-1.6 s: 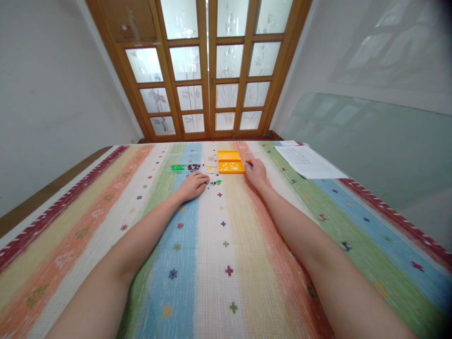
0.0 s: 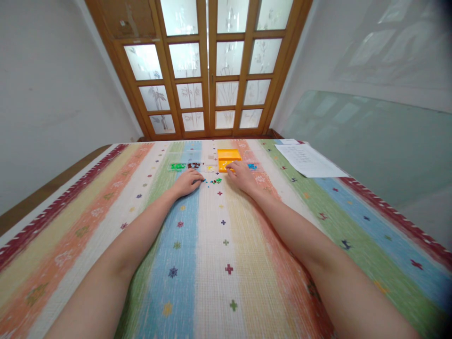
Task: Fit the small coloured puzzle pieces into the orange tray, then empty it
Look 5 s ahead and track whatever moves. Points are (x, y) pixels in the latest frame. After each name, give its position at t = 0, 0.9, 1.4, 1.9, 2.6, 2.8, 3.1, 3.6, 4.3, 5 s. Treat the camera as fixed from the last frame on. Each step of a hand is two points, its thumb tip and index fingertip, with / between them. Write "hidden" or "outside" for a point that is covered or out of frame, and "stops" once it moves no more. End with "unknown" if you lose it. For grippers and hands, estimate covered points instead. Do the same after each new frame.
small dark brown piece: hidden hidden hidden hidden hidden (207, 180) (208, 180) (197, 167) (194, 165) hidden
left hand: (201, 182)/(206, 181) (201, 184)/(207, 184) (203, 185)/(209, 184) (206, 186)/(211, 183) (206, 183)/(211, 182) (206, 184)/(211, 182) (206, 184)/(212, 182) (198, 174)/(202, 171) (194, 173)/(197, 167) (200, 178)/(203, 170)
right hand: (229, 170)/(226, 170) (221, 179)/(218, 179) (221, 180)/(218, 179) (221, 180)/(218, 179) (221, 180)/(219, 180) (221, 180)/(219, 179) (221, 179)/(219, 179) (221, 179)/(218, 179) (210, 191)/(208, 191) (215, 186)/(208, 186)

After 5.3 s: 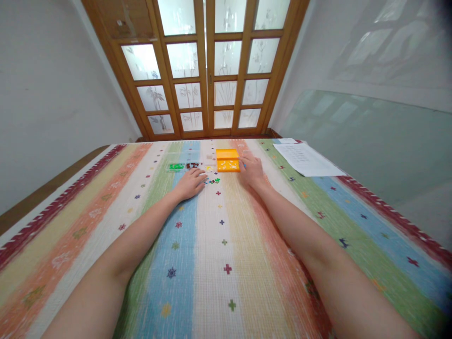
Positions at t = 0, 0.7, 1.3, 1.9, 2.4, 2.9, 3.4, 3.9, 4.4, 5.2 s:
small dark brown piece: hidden hidden hidden (213, 185) (214, 186) (215, 186) (211, 180) (190, 164) hidden hidden
left hand: (204, 184)/(209, 178) (207, 187)/(211, 183) (207, 186)/(213, 183) (209, 189)/(215, 187) (210, 191)/(217, 189) (210, 189)/(218, 190) (207, 184)/(214, 181) (189, 170)/(192, 162) (201, 179)/(206, 171) (215, 190)/(221, 187)
right hand: (240, 163)/(236, 162) (225, 174)/(221, 174) (216, 184)/(213, 186) (219, 179)/(218, 182) (221, 177)/(220, 181) (221, 177)/(220, 182) (221, 177)/(219, 182) (219, 178)/(220, 183) (222, 175)/(221, 178) (223, 174)/(221, 177)

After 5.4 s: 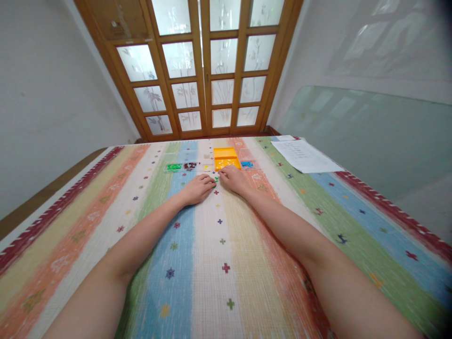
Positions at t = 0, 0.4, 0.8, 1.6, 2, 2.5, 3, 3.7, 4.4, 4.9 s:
small green piece: (216, 180) (216, 180) (216, 181) (175, 165) hidden hidden hidden hidden hidden hidden
left hand: (213, 190)/(219, 187) (213, 189)/(218, 186) (212, 190)/(219, 185) (174, 165)/(177, 162) (187, 171)/(191, 166) (211, 193)/(218, 192) (212, 193)/(220, 191) (175, 169)/(177, 164) (188, 175)/(192, 169) (195, 180)/(200, 174)
right hand: (220, 174)/(219, 176) (220, 174)/(219, 177) (220, 174)/(219, 177) (220, 174)/(219, 178) (221, 174)/(219, 177) (221, 174)/(220, 176) (221, 174)/(220, 177) (220, 174)/(220, 177) (211, 187)/(204, 185) (212, 185)/(205, 183)

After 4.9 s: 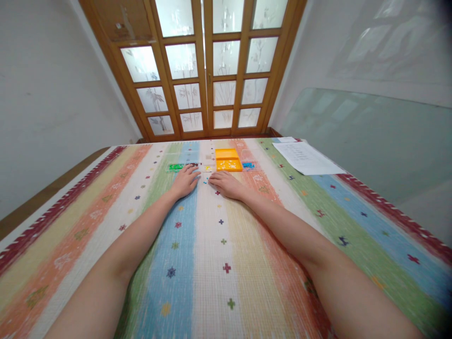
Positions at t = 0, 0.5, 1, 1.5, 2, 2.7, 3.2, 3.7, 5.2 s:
small blue piece: (208, 181) (231, 170) (251, 161) (250, 162) (245, 162) hidden hidden hidden hidden
left hand: (197, 180)/(201, 174) (208, 188)/(215, 182) (210, 189)/(218, 183) (209, 187)/(216, 185) (209, 187)/(216, 184) (192, 175)/(195, 166) (194, 177)/(198, 168) (195, 178)/(199, 170) (216, 192)/(221, 185)

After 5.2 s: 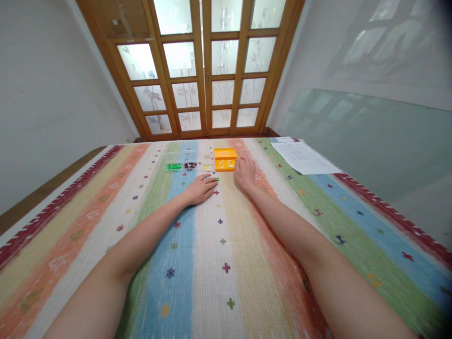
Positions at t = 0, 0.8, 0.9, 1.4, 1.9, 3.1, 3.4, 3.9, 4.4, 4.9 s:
small green piece: hidden hidden hidden hidden hidden hidden hidden (210, 189) (187, 172) (163, 165)
left hand: (215, 192)/(219, 185) (213, 191)/(221, 191) (213, 190)/(219, 192) (213, 190)/(218, 192) (210, 186)/(215, 186) (214, 195)/(223, 195) (216, 194)/(216, 197) (210, 191)/(211, 192) (193, 174)/(191, 174) (164, 167)/(165, 165)

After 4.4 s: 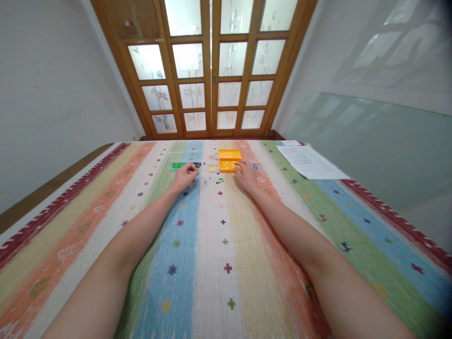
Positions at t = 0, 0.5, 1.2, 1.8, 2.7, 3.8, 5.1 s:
small green piece: (191, 171) (169, 163) (179, 165) hidden hidden hidden hidden
small green piece: hidden hidden (221, 180) (221, 180) (220, 179) (179, 163) hidden
left hand: (198, 173)/(196, 173) (170, 166)/(170, 163) (176, 169)/(180, 165) (182, 171)/(187, 167) (219, 182)/(222, 180) (178, 165)/(179, 162) (214, 183)/(215, 184)
right hand: (237, 167)/(234, 164) (237, 168)/(234, 165) (236, 168)/(234, 166) (236, 168)/(233, 166) (235, 168)/(231, 166) (232, 171)/(228, 170) (224, 175)/(221, 175)

